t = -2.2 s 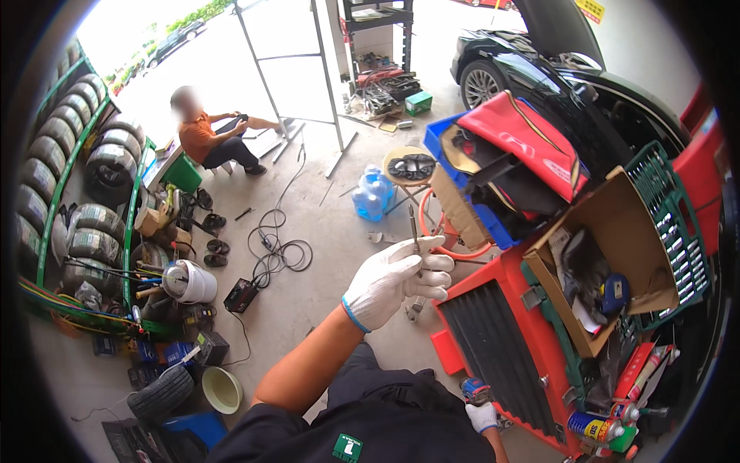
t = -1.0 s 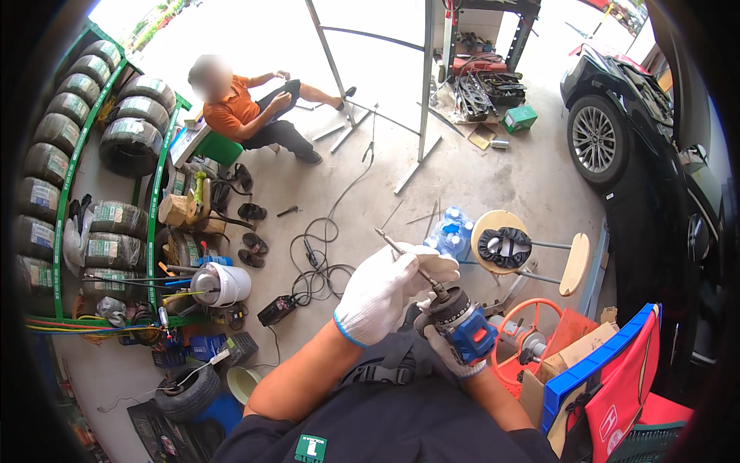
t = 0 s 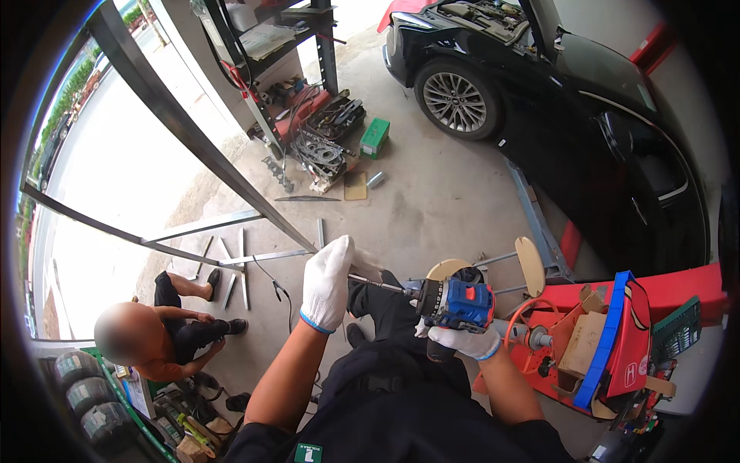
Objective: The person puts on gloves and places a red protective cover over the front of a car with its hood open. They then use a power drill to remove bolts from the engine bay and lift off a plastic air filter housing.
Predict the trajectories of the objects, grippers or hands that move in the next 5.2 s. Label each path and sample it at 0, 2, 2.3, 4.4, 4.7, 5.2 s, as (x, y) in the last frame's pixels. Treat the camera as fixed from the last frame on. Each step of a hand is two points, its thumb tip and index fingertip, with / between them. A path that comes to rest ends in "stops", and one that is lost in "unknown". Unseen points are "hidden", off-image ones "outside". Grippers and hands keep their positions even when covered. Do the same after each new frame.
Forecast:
blue cordless power drill: (456, 302) outside outside outside outside outside
long metal driver bit: (368, 281) outside outside outside outside outside
left hand: (349, 239)/(369, 269) outside outside outside outside outside
right hand: (430, 332)/(425, 312) outside outside outside outside outside

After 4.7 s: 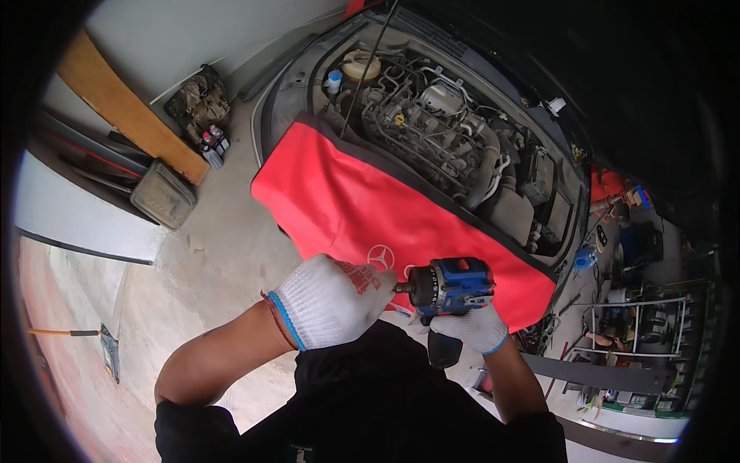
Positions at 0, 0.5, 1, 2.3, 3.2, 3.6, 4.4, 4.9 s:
blue cordless power drill: (452, 288) (425, 257) (496, 272) (501, 249) (499, 236) (499, 237) (501, 238) (538, 256)
long metal driver bit: (399, 287) (376, 235) (465, 229) hidden hidden hidden hidden hidden
left hand: (376, 297)/(384, 270) (366, 235)/(371, 222) (439, 211)/(450, 194) (429, 191)/(423, 181) (427, 191)/(421, 185) (428, 192)/(420, 185) (425, 192)/(419, 185) (445, 195)/(444, 186)
right hand: (432, 318)/(421, 290) (410, 276)/(401, 260) (479, 274)/(480, 265) (495, 254)/(501, 258) (496, 243)/(502, 237) (496, 243)/(504, 240) (497, 247)/(504, 242) (531, 263)/(536, 261)

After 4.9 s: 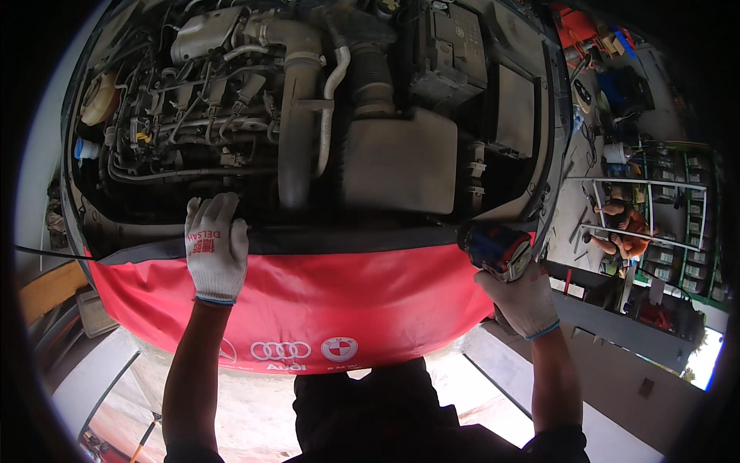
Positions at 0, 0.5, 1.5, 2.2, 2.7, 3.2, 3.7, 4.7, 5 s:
blue cordless power drill: (496, 250) (498, 232) (486, 238) (480, 248) (486, 237) (486, 238) (488, 242) (498, 193) (497, 198)
long metal driver bit: hidden (460, 217) hidden hidden hidden hidden hidden hidden (455, 181)
left hand: (242, 219)/(238, 198) (317, 246)/(291, 214) (316, 247)/(287, 218) (315, 247)/(289, 217) (318, 245)/(293, 216) (322, 247)/(295, 216) (320, 248)/(293, 217) (313, 251)/(287, 221) (312, 251)/(286, 222)
right hand: (479, 276)/(492, 257) (492, 251)/(499, 244) (485, 261)/(490, 245) (479, 257)/(481, 229) (484, 256)/(487, 233) (490, 253)/(490, 239) (491, 261)/(489, 233) (493, 215)/(500, 202) (493, 219)/(500, 208)

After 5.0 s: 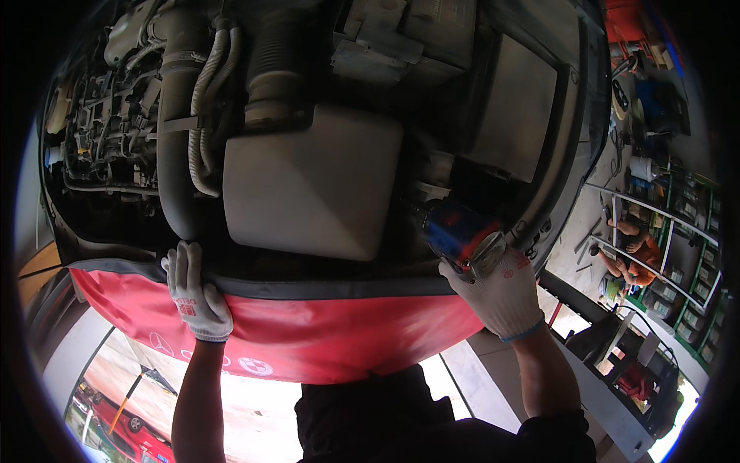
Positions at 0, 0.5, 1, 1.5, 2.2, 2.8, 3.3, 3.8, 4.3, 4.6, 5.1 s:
blue cordless power drill: (462, 237) (445, 217) (446, 208) (445, 222) (519, 206) (413, 136) (423, 128) (405, 135) (397, 100) (400, 92) (402, 87)
long metal driver bit: (405, 203) hidden hidden hidden (432, 146) (385, 124) (348, 109) hidden hidden hidden hidden
left hand: (209, 285)/(190, 247) (209, 284)/(191, 247) (212, 278)/(194, 241) (208, 282)/(191, 245) (210, 292)/(190, 257) (212, 298)/(193, 262) (218, 302)/(205, 272) (219, 301)/(209, 273) (218, 295)/(210, 269) (221, 294)/(211, 267) (217, 288)/(210, 264)
right hand: (446, 269)/(464, 252) (445, 246)/(460, 226) (446, 240)/(464, 208) (448, 250)/(461, 225) (485, 250)/(502, 206) (408, 175)/(412, 125) (402, 164)/(426, 144) (402, 161)/(405, 112) (402, 130)/(410, 113) (397, 129)/(420, 111) (397, 128)/(418, 102)

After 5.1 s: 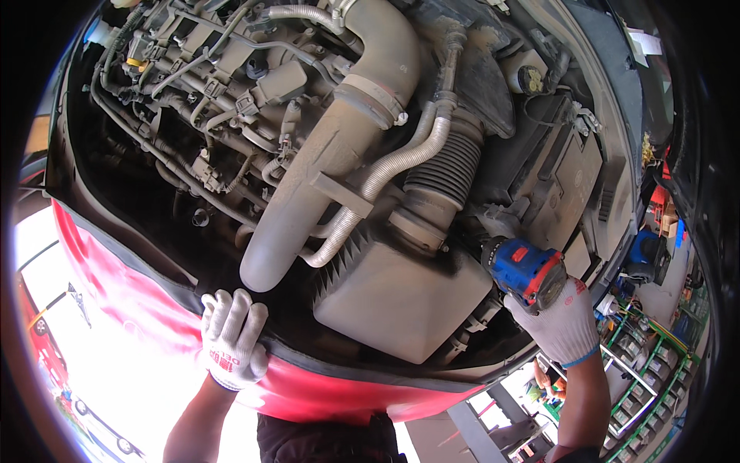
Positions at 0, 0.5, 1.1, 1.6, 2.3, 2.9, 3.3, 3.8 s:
blue cordless power drill: (524, 272) (539, 267) (435, 265) (438, 264) (413, 222) (372, 204) (385, 209) (440, 348)
right hand: (509, 304)/(525, 286) (525, 306)/(540, 290) (407, 321)/(425, 299) (399, 317)/(417, 290) (393, 301)/(419, 269) (383, 306)/(412, 279) (394, 302)/(411, 277) (367, 434)/(385, 403)

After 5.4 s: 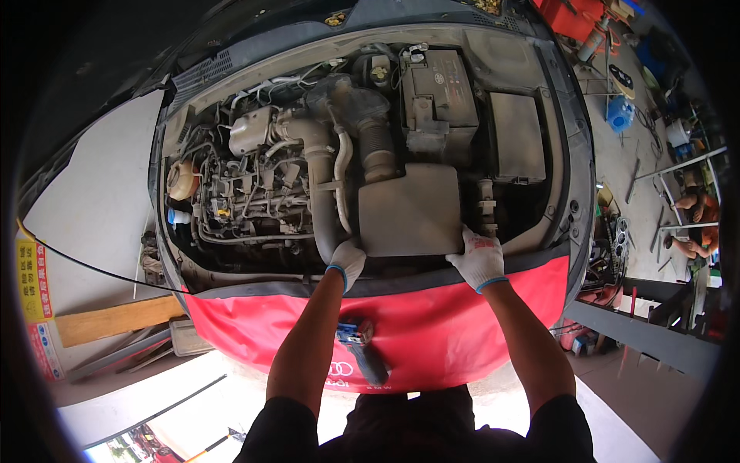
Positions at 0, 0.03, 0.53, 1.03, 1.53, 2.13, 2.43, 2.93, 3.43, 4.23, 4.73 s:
blue cordless power drill: (357, 340) (357, 340) (357, 340) (358, 339) (387, 332) (478, 265) (472, 261) (476, 268) (516, 281) (519, 280) (526, 278)
long metal driver bit: hidden hidden hidden hidden hidden (392, 265) (398, 264) (408, 264) (418, 263) hidden hidden
gray plastic air filter housing cover: (410, 213) (411, 214) (409, 212) (419, 214) (426, 210) (426, 209) (427, 209) (431, 209) (436, 210) (420, 216) (420, 216)
left hand: (349, 254)/(351, 259) (348, 254)/(349, 260) (344, 247)/(338, 239) (367, 255)/(369, 255) (378, 244)/(378, 249) (379, 247)/(379, 250) (380, 247)/(380, 250) (384, 247)/(384, 248) (385, 252)/(384, 251) (364, 250)/(367, 251) (363, 253)/(366, 255)
right hand: (450, 255)/(465, 228) (450, 255)/(465, 228) (467, 232)/(466, 214) (355, 357)/(353, 337) (361, 360)/(382, 349) (424, 295)/(443, 276) (426, 297)/(440, 272) (427, 299)/(452, 275) (448, 303)/(465, 286) (496, 301)/(514, 278) (494, 290)/(516, 279)

